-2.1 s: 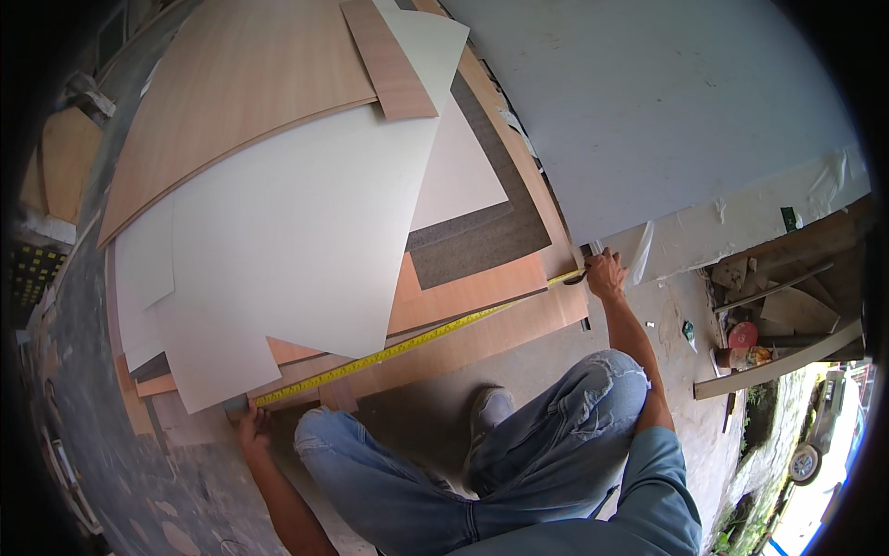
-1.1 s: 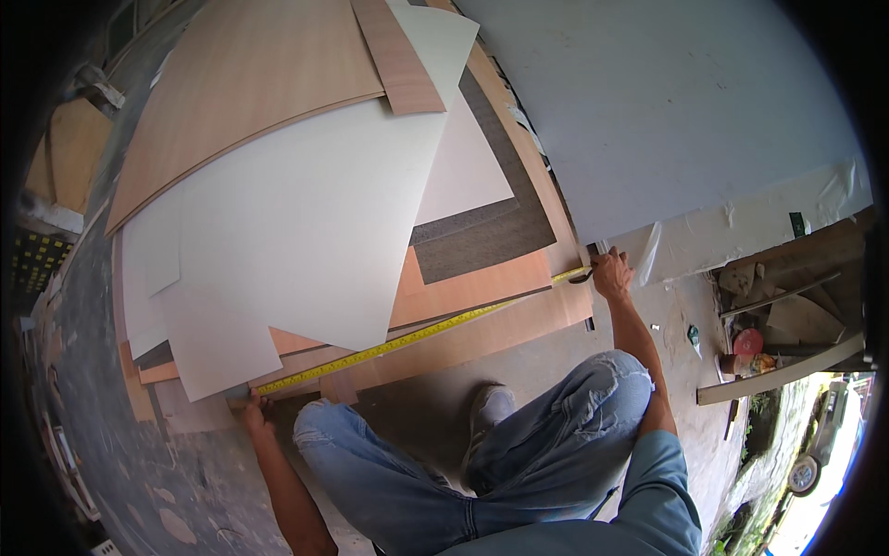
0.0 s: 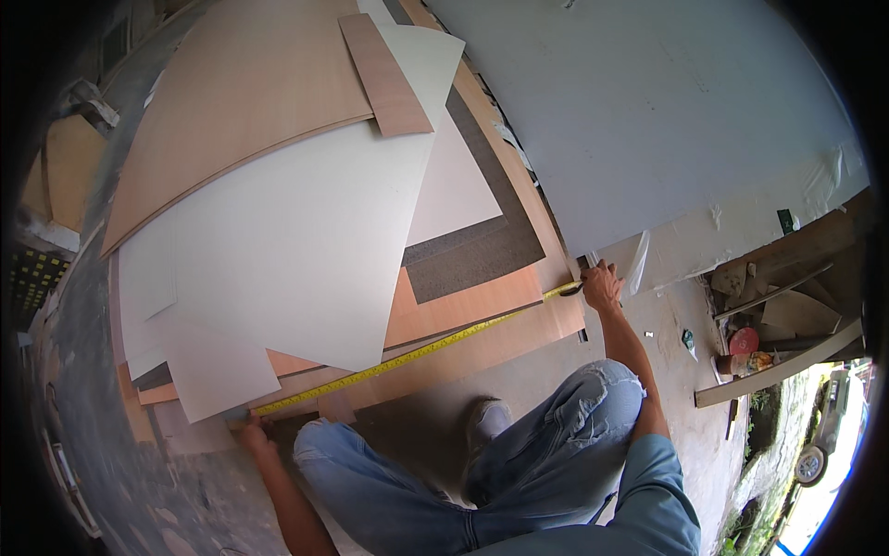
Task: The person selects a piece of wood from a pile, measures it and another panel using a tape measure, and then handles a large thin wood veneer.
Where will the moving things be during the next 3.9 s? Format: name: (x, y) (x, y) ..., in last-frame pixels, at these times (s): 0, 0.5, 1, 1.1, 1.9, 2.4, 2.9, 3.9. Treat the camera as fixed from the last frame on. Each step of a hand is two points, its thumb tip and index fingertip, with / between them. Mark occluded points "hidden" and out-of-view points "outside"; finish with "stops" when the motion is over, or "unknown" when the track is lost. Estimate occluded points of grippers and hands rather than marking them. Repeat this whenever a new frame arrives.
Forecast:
black and yellow tape measure: (588, 282) (598, 294) (669, 343) (680, 385) outside (203, 548) (76, 437) (47, 308)
left hand: (249, 409)/(256, 411) (248, 430)/(252, 430) (235, 444)/(245, 445) (260, 456)/(272, 456) unknown
right hand: (589, 282)/(583, 280) (592, 297)/(588, 294) (648, 351)/(646, 330) (657, 395)/(657, 373) outside/(298, 530) (179, 528)/(206, 533) (64, 418)/(78, 421) (48, 290)/(50, 306)

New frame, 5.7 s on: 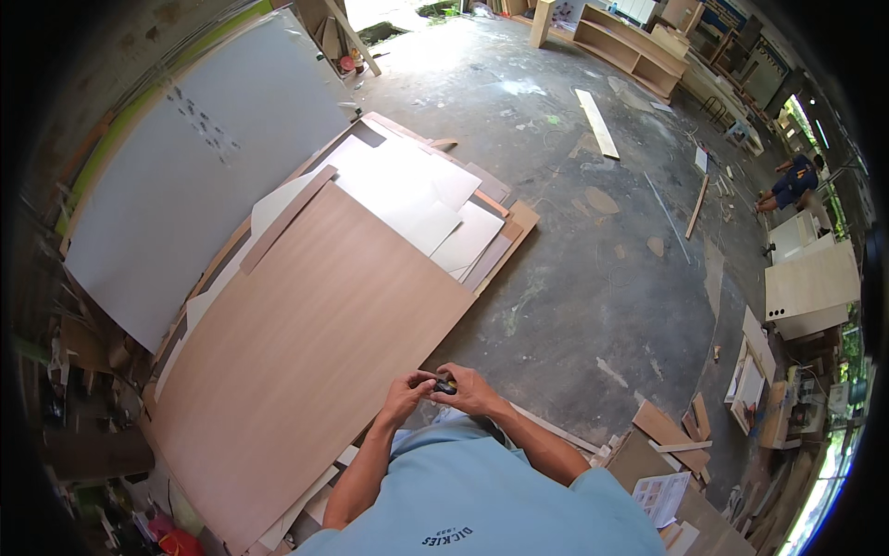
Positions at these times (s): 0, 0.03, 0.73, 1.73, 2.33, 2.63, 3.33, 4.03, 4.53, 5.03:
black and yellow tape measure: (444, 385) (456, 380) (591, 244) (542, 124) (505, 125) (486, 124) (452, 140) (439, 144) (446, 145) (456, 158)
stack of white, grey and wood-tone laminate sheets: (389, 197) (389, 197) (389, 197) (389, 197) (389, 197) (389, 197) (389, 197) (398, 181) (395, 179) (401, 194)
left hand: (433, 382)/(435, 379) (443, 377)/(445, 374) (583, 236)/(580, 236) (530, 119)/(539, 118) (492, 129)/(495, 128) (476, 132)/(477, 131) (444, 147)/(445, 147) (434, 150)/(436, 154) (440, 153)/(441, 155) (448, 167)/(449, 167)
right hand: (435, 398)/(442, 373) (444, 392)/(452, 367) (582, 241)/(590, 238) (580, 93)/(578, 97) (473, 111)/(474, 116) (423, 130)/(423, 134) (398, 139)/(401, 140) (394, 126)/(400, 126) (400, 126)/(406, 126) (407, 135)/(412, 139)

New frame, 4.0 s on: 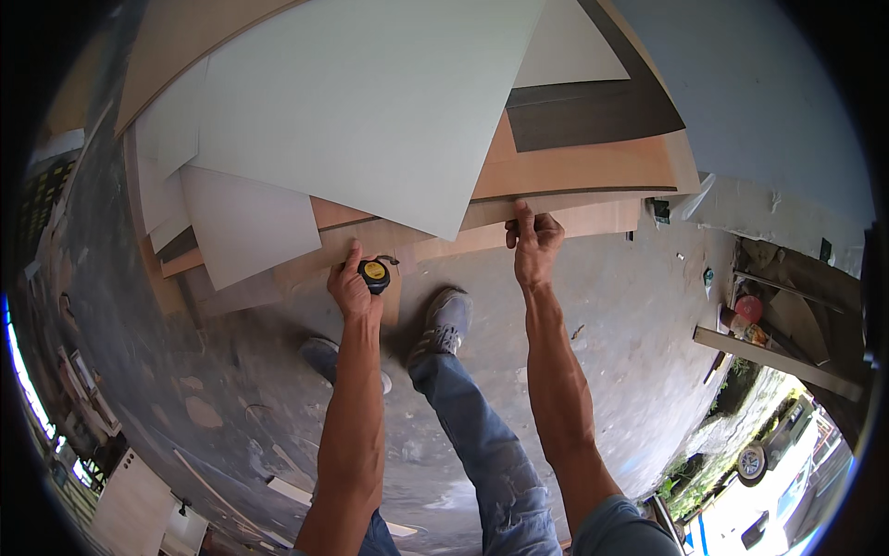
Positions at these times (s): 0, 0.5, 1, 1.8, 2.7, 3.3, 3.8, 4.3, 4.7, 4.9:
black and yellow tape measure: (374, 275) (356, 286) (347, 288) (540, 210) hidden hidden hidden hidden hidden hidden
large thin wood veneer sheet: (500, 211) (528, 220) (510, 234) (530, 149) stops
stack of white, grey and wood-tone laminate sheets: (368, 111) (377, 108) (367, 118) (422, 100) (431, 69) (423, 61) (411, 58) (415, 20) (442, 6) (448, 16)
left hand: (356, 245)/(354, 244) (341, 255)/(340, 254) (337, 254)/(340, 257) (562, 224)/(573, 198) (574, 212)/(573, 207) (574, 203)/(575, 198) (573, 202)/(576, 184) (566, 131)/(579, 111) (562, 90)/(581, 73) (588, 108)/(609, 100)
right hand: (524, 200)/(515, 225) (504, 215)/(495, 235) (493, 233)/(480, 238) (594, 189)/(607, 182) (622, 156)/(615, 179) (638, 153)/(633, 176) (644, 152)/(639, 175) (633, 173)/(629, 189) (522, 238)/(544, 208) (421, 201)/(447, 156)

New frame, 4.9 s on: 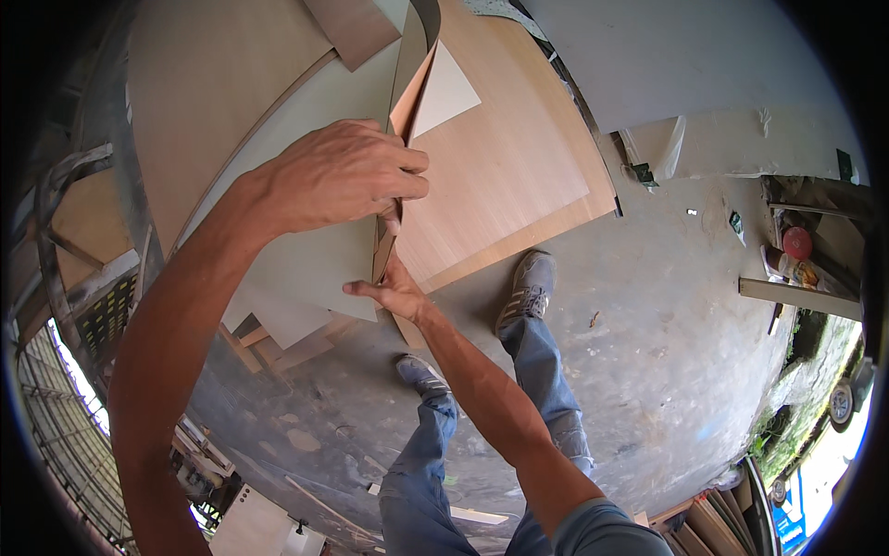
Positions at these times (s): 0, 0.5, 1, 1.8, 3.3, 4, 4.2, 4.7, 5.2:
black and yellow tape measure: hidden (320, 411) (292, 342) (221, 327) (311, 376) (343, 345) (351, 336) (322, 409) (307, 369)
large thin wood veneer sheet: (493, 181) (493, 181) (493, 181) (421, 225) (363, 319) (344, 323) (351, 320) (346, 321) (340, 323)
stack of white, grey and wood-tone laminate sheets: (340, 104) (260, 185) (255, 230) (229, 214) (248, 254) (244, 275) stops
left hand: (379, 213)/(391, 194) (285, 371)/(317, 362) (256, 322)/(271, 307) (179, 296)/(206, 270) (289, 345)/(298, 340) (299, 348)/(318, 325) (337, 334)/(360, 315) (310, 387)/(332, 398) (292, 344)/(307, 349)
right hand: (361, 283)/(378, 233) (314, 275)/(295, 238) (401, 275)/(376, 247) (359, 299)/(369, 292) (334, 327)/(335, 325) (332, 322)/(334, 326) (335, 319)/(336, 323) (333, 321)/(342, 328) (335, 320)/(343, 327)

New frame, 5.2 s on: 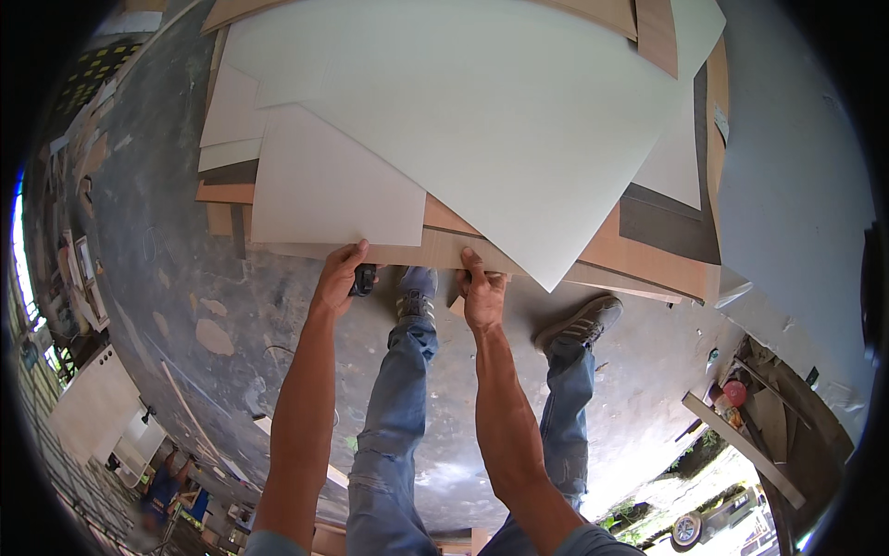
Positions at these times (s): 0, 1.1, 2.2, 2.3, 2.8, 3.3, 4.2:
black and yellow tape measure: (363, 279) (423, 304) (387, 313) (394, 310) (438, 304) stops
large thin wood veneer sheet: (447, 250) (505, 273) (467, 288) (465, 285) (548, 291) (558, 289) (564, 289)
left hand: (365, 237)/(374, 253) (420, 272)/(427, 286) (385, 285)/(393, 296) (390, 282)/(400, 289) (443, 272)/(441, 270) (426, 271)/(427, 264) (432, 268)/(433, 267)
right hand: (470, 250)/(470, 263) (526, 274)/(525, 285) (477, 293)/(475, 304) (473, 289)/(472, 302) (517, 307)/(504, 307) (689, 302)/(679, 294) (692, 299)/(689, 289)

